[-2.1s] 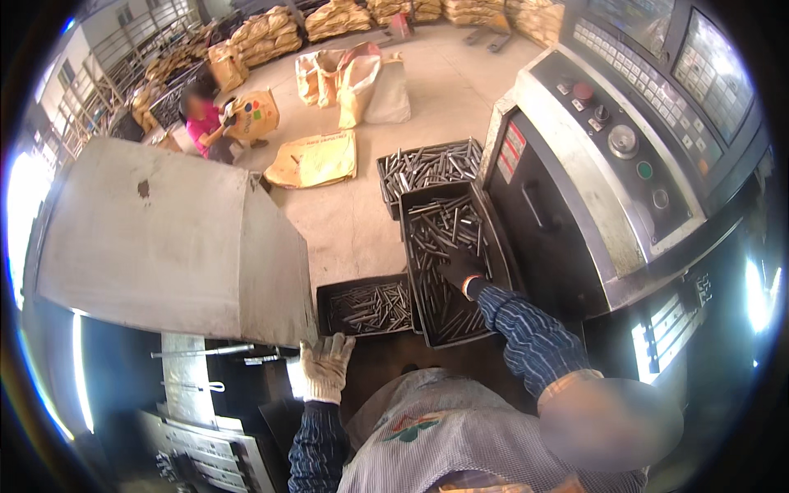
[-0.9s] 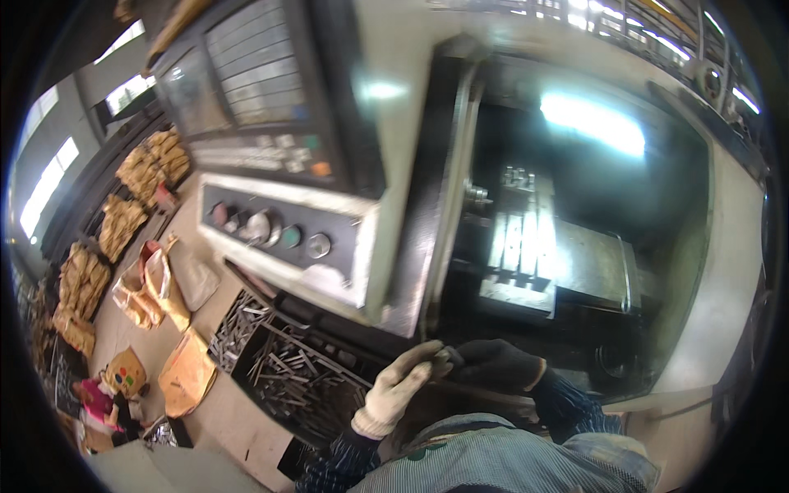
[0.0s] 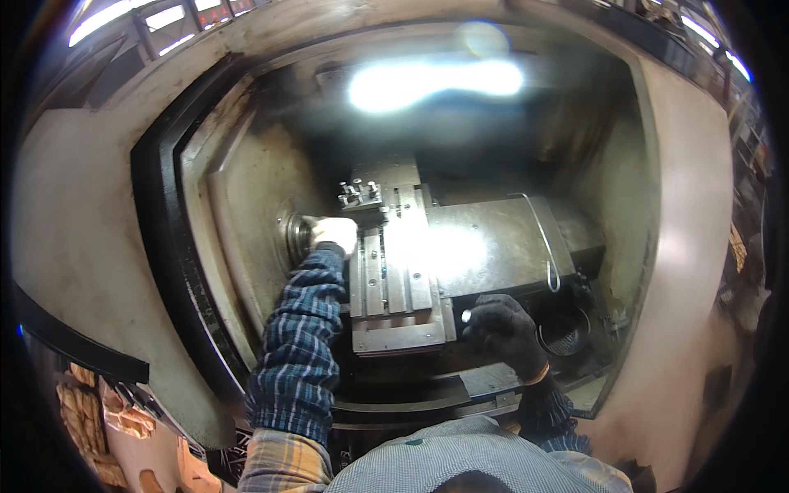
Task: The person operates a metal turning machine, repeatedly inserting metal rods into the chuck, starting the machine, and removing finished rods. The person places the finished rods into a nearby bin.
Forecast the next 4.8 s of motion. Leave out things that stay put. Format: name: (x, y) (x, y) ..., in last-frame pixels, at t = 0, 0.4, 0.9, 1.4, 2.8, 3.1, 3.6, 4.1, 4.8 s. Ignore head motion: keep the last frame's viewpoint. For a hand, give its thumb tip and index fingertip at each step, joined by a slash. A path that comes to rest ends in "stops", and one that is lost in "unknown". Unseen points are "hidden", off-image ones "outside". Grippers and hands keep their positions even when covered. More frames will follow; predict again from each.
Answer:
short steel rod: (467, 317) (386, 259) hidden hidden hidden hidden hidden hidden hidden
short steel rod: (299, 319) (311, 330) hidden hidden hidden hidden hidden hidden hidden
left hand: (349, 235)/(346, 232) (335, 319)/(312, 290) (159, 400)/(132, 385) (161, 399)/(141, 389) unknown
right hand: (473, 335)/(474, 313) (392, 247)/(396, 231) (361, 225)/(364, 214) (332, 234)/(332, 205) unknown

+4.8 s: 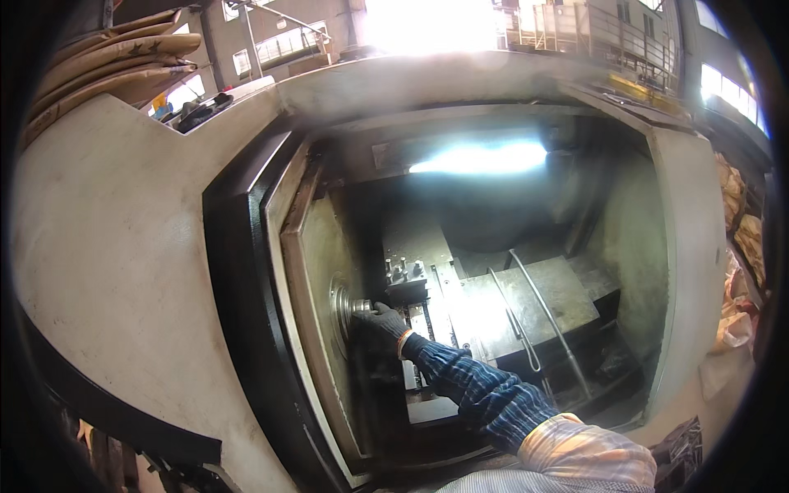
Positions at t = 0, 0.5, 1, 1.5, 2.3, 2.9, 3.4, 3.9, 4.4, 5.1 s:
left hand: (183, 480)/(173, 474) (233, 461)/(207, 445) (346, 434)/(311, 409) (529, 447)/(513, 419) unknown
right hand: (365, 311)/(363, 307) (361, 299)/(373, 298) (451, 419)/(445, 395) (647, 488)/(648, 486) unknown

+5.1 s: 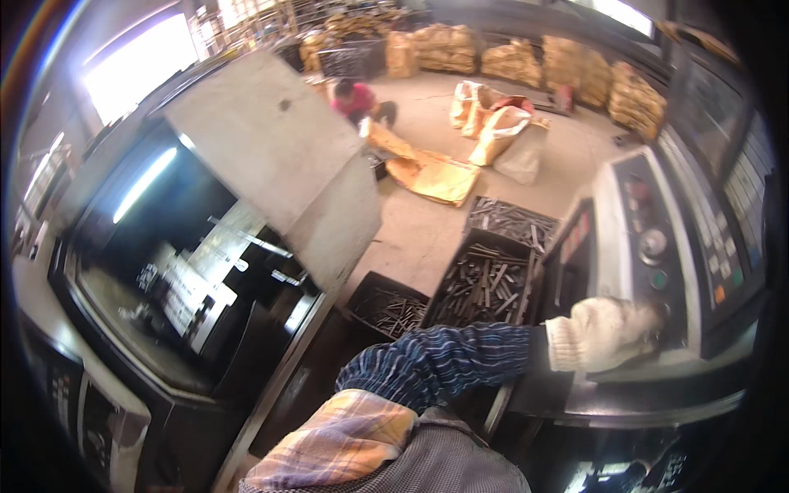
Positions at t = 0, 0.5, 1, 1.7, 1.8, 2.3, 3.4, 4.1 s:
short steel rod: hidden hidden (278, 259) (241, 282) (236, 281) (165, 301) hidden (153, 307)
short steel rod: hidden hidden (151, 301) (132, 349) (130, 355) (116, 410) hidden hidden
left hand: (641, 347)/(652, 322) (449, 316)/(456, 289) (202, 262)/(198, 261) (176, 276)/(174, 276) (178, 269)/(174, 267) (104, 376)/(98, 368) (114, 437)/(116, 449) (113, 416)/(110, 425)
right hand: (679, 424)/(684, 414) (488, 316)/(493, 292) (279, 285)/(275, 277) (247, 275)/(249, 271) (239, 274)/(242, 271) (168, 294)/(170, 294) (157, 318)/(160, 320) (156, 312)/(149, 303)

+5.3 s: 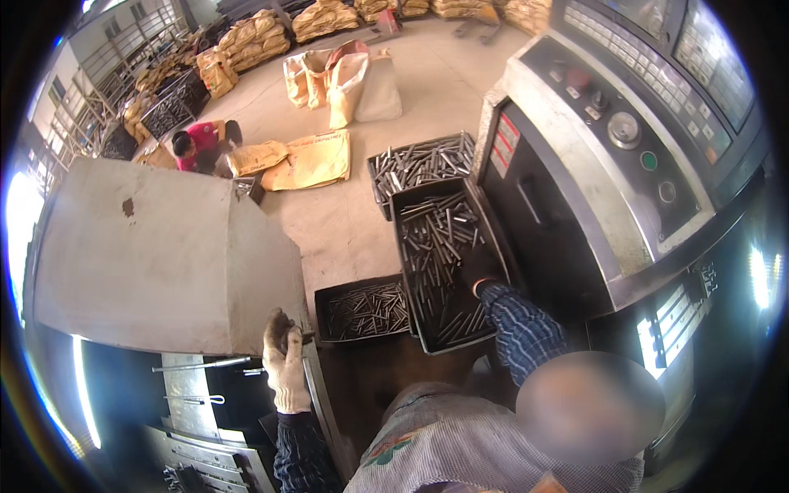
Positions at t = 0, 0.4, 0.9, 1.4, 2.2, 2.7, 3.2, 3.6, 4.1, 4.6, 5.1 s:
short steel rod: hidden hidden hidden (734, 269) (724, 286) (717, 296) (616, 172) (603, 172) (647, 228) (566, 252) (355, 327)
short steel rod: hidden hidden hidden hidden (686, 399) (681, 325) (681, 276) (683, 268) hidden hidden hidden
left hand: (294, 330)/(281, 312) (422, 276)/(408, 249) (520, 296)/(521, 265) (685, 333)/(697, 308) (681, 280)/(679, 274) (718, 312)/(727, 283) (628, 167)/(621, 135) (619, 166)/(611, 144) (646, 210)/(658, 190) (587, 237)/(597, 210) (373, 307)/(364, 269)
right hand: (469, 260)/(469, 253) (466, 259)/(464, 262) (444, 258)/(446, 258) (567, 333)/(569, 315) (681, 395)/(682, 399) (693, 335)/(694, 330) (693, 287)/(689, 283) (684, 262)/(678, 262) (684, 275)/(698, 260) (692, 293)/(700, 279) (690, 287)/(697, 279)

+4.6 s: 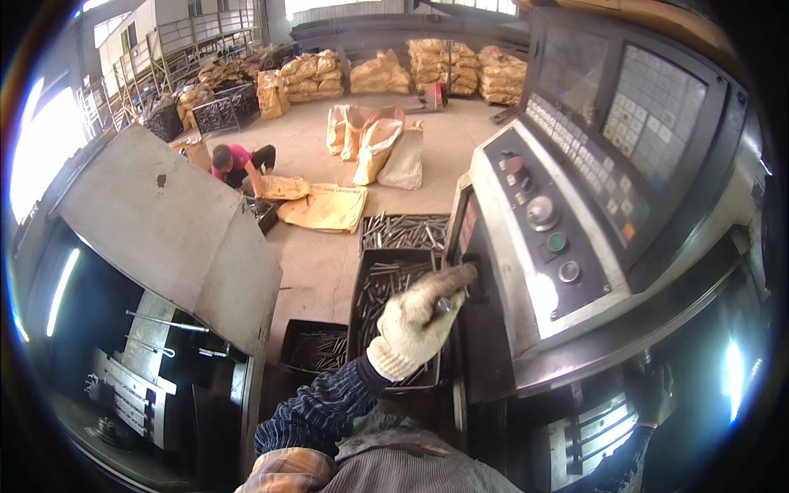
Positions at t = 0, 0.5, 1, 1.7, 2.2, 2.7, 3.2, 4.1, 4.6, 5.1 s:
short steel rod: (443, 306) (270, 305) (203, 350) (171, 375) (143, 375) (121, 419) (122, 428) (109, 425) hidden hidden
left hand: (461, 295)/(471, 273) (287, 298)/(293, 275) (208, 341)/(209, 320) (120, 426)/(114, 429) (115, 375)/(103, 370) unknown
right hand: (650, 392)/(662, 378) (606, 373)/(614, 365) (234, 357)/(223, 351) (173, 365)/(171, 360) (139, 371)/(140, 371) (117, 410)/(121, 411) (135, 440)/(120, 432) (90, 409)/(98, 415) (144, 394)/(148, 392) (353, 288)/(360, 285)

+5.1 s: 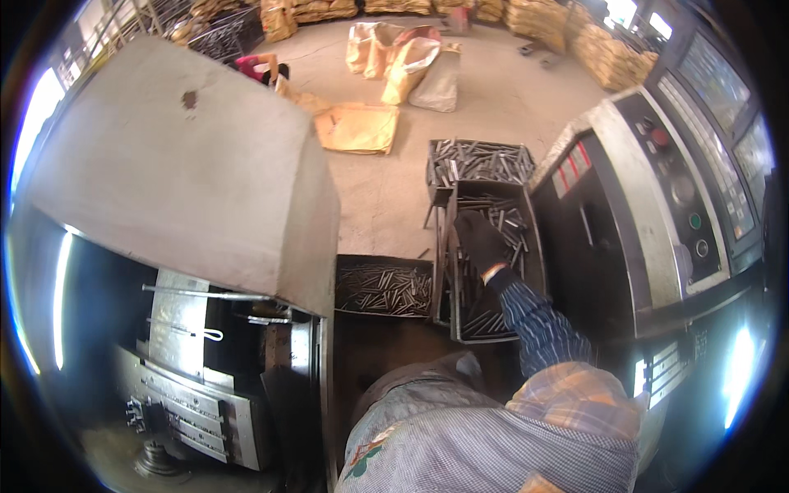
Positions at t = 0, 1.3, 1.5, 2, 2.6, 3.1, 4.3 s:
short steel rod: hidden (699, 330) (699, 330) (698, 342) (696, 359) hidden hidden
short steel rod: hidden hidden (668, 395) (679, 399) (683, 335) (672, 335) hidden
left hand: outside (683, 371)/(689, 366) (681, 360)/(678, 353) (663, 319)/(662, 310) (699, 366)/(703, 357) (683, 242)/(679, 221) (604, 277)/(612, 253)
right hand: (454, 227)/(458, 223) (663, 391)/(662, 379) (659, 404)/(657, 394) (663, 398)/(691, 398) (687, 345)/(686, 347) (670, 332)/(670, 333) (697, 323)/(713, 318)

